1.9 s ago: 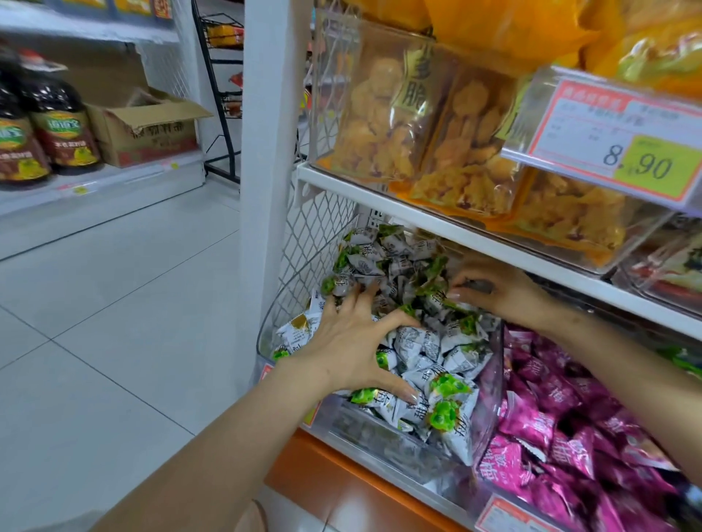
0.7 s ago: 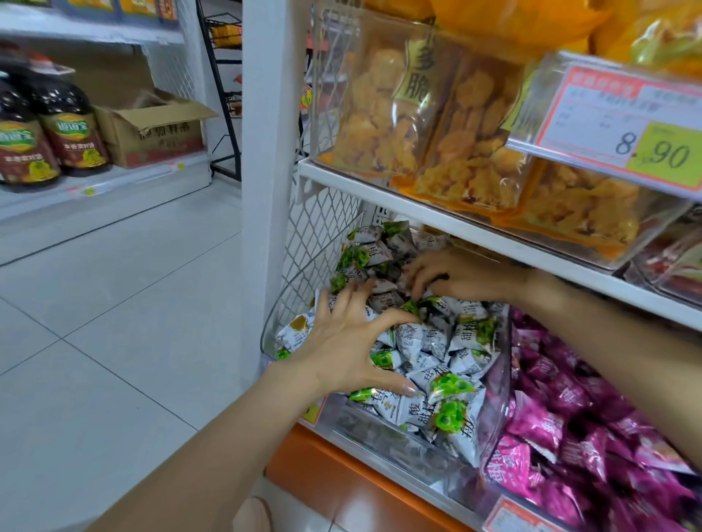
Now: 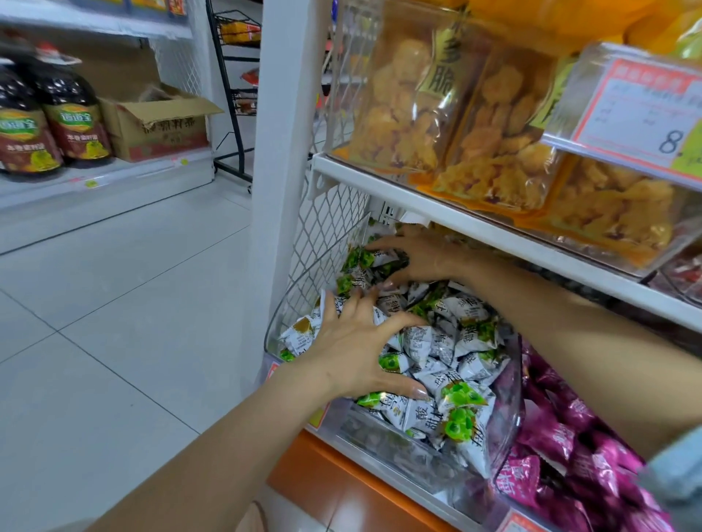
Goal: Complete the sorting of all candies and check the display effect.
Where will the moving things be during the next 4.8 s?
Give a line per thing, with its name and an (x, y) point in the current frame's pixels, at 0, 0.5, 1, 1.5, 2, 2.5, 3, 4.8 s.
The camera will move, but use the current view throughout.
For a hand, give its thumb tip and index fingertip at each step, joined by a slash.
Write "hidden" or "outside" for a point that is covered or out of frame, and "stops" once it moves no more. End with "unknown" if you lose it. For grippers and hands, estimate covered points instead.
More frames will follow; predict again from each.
left hand: (426, 389)/(429, 317) (422, 387)/(426, 316) (423, 386)/(416, 317) (436, 366)/(409, 277) (440, 349)/(419, 286) (433, 342)/(409, 284) (406, 307)/(372, 241) (411, 321)/(399, 286)
right hand: (381, 281)/(366, 242) (418, 281)/(399, 273) (429, 291)/(414, 289) (438, 296)/(429, 280) (456, 335)/(431, 317) (379, 263)/(366, 237) (403, 275)/(393, 272) (390, 250)/(384, 234)

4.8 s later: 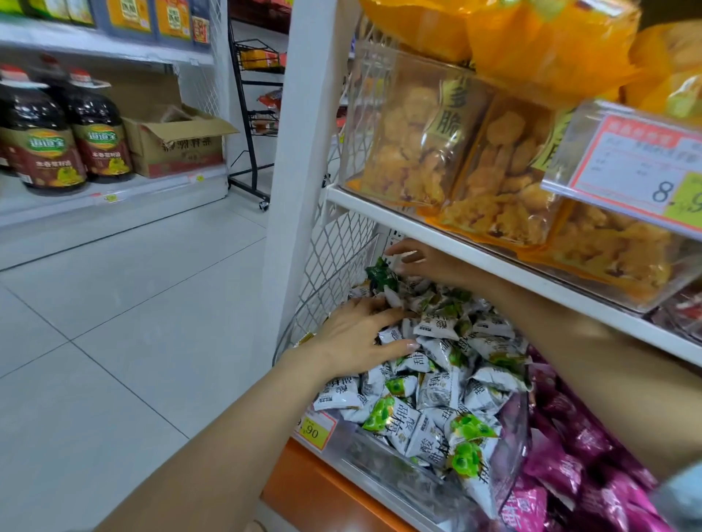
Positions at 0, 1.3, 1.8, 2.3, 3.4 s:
dark green wrapped candy: (381, 274) (461, 278) outside outside hidden
pile of white and green wrapped candies: (419, 367) (422, 375) (415, 384) (449, 394) (420, 375)
left hand: (417, 344)/(406, 308) (425, 325)/(407, 288) (534, 400)/(532, 376) (684, 518)/(675, 485) (460, 345)/(432, 284)
right hand: (397, 272)/(392, 256) (448, 282)/(454, 266) outside outside (442, 293)/(444, 278)

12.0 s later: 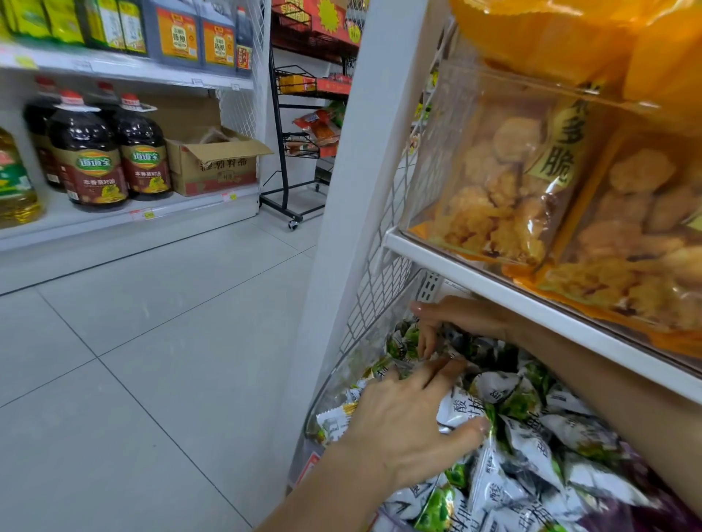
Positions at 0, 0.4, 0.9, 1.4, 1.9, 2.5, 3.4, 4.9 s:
pile of white and green wrapped candies: (483, 428) (487, 435) (477, 459) (464, 447) (466, 452) (463, 446) (459, 440) (469, 448)
left hand: (488, 425)/(469, 354) (483, 415)/(460, 354) (502, 376)/(480, 304) (475, 377)/(446, 326) (491, 369)/(485, 341) (497, 374)/(487, 357) (464, 352)/(473, 323) unknown

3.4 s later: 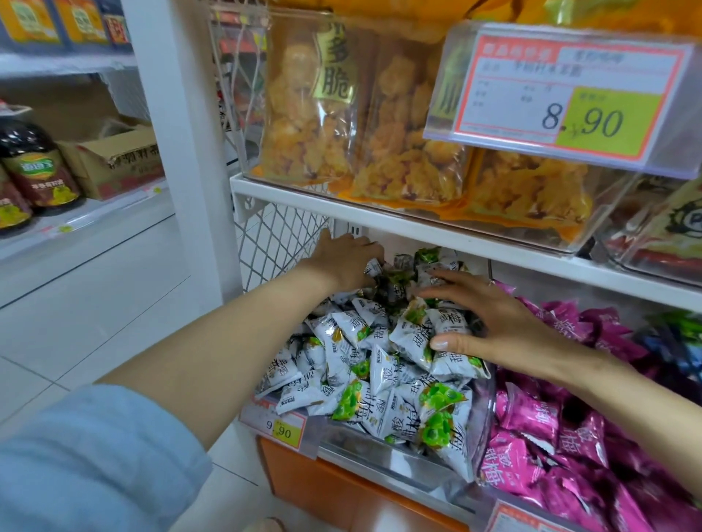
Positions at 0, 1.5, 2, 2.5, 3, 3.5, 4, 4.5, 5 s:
pile of white and green wrapped candies: (375, 349) (366, 348) (366, 350) (381, 356) (374, 348) (390, 351) (383, 349) (376, 348) (372, 346)
right hand: (436, 342)/(412, 287) (433, 343)/(414, 288) (428, 337)/(415, 285) (479, 381)/(449, 326) (484, 391)/(449, 339) (489, 401)/(450, 343) (486, 402)/(447, 348) (484, 416)/(452, 344) (462, 468)/(450, 341)

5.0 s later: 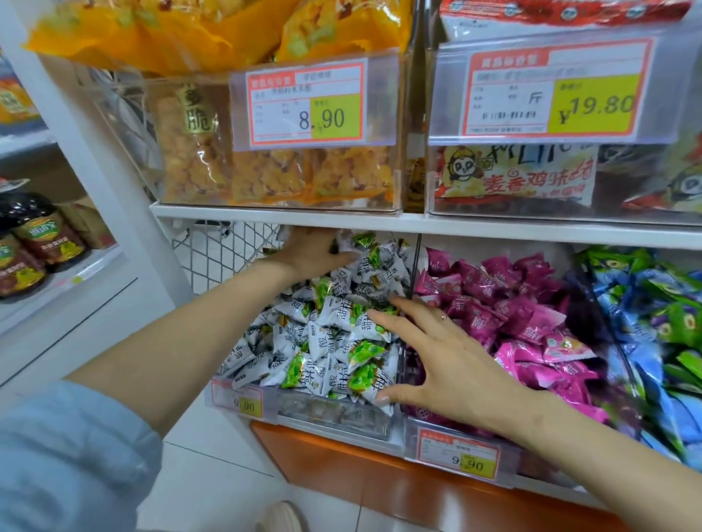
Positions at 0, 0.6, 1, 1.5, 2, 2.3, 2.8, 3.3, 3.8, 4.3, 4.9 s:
pile of white and green wrapped candies: (327, 327) (331, 328) (328, 326) (335, 329) (323, 330) (320, 329) (318, 324) (318, 323) (323, 312) (314, 313) (317, 317)
left hand: (359, 254)/(347, 238) (374, 288)/(374, 263) (362, 280)/(361, 250) (387, 278)/(394, 256) (346, 259)/(351, 243) (336, 260)/(345, 242) (319, 257)/(314, 241) (310, 326)/(295, 289) (290, 329)/(285, 302) (343, 364)/(326, 313) (335, 361)/(321, 299)
right hand: (371, 402)/(363, 305) (375, 397)/(366, 307) (374, 400)/(365, 307) (376, 397)/(365, 306) (376, 396)/(365, 307) (375, 396)/(366, 307) (369, 388)/(367, 304) (363, 368)/(355, 330) (381, 264)/(368, 241) (356, 345)/(323, 294) (356, 280)/(350, 230)

